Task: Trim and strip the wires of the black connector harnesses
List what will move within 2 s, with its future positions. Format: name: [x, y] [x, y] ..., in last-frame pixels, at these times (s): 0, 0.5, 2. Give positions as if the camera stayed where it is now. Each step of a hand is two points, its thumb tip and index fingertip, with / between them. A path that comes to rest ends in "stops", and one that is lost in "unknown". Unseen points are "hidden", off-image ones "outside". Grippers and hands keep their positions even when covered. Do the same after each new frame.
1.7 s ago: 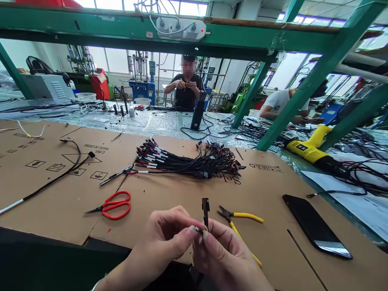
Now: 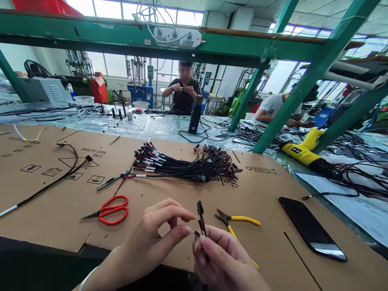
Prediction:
black connector wire harness: [203, 230] [202, 231] [219, 243]
left hand: [186, 225]/[195, 219] [192, 228]/[190, 236] [222, 254]/[225, 265]
right hand: [202, 234]/[194, 245] [205, 236]/[193, 246] [227, 246]/[223, 248]

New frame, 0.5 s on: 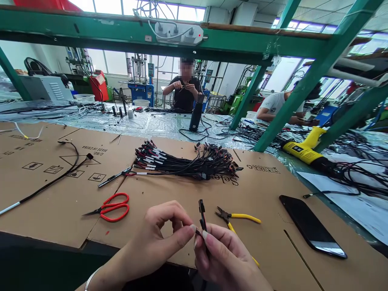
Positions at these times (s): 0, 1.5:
black connector wire harness: [204, 228] [220, 240]
left hand: [194, 225]/[191, 233] [223, 251]/[226, 261]
right hand: [206, 233]/[194, 243] [228, 243]/[224, 245]

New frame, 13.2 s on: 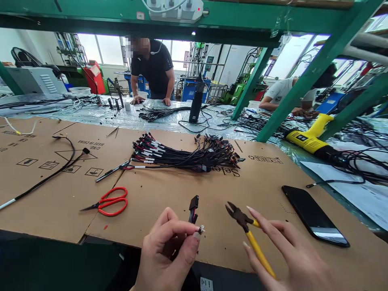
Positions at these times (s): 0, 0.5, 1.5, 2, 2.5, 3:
black connector wire harness: [192, 221] [192, 220] [202, 229] [204, 232] [200, 231] [198, 230]
yellow-handled wire cutters: [249, 230] [236, 216] [240, 213] stops
left hand: [193, 234]/[202, 234] [192, 229]/[203, 232] [197, 238]/[206, 235] [193, 234]/[203, 236] [197, 239]/[203, 246] [199, 243]/[202, 250]
right hand: [246, 237]/[247, 206] [232, 217]/[232, 203] [203, 224]/[209, 243] [207, 225]/[210, 246] [203, 223]/[209, 243] [208, 229]/[202, 238]

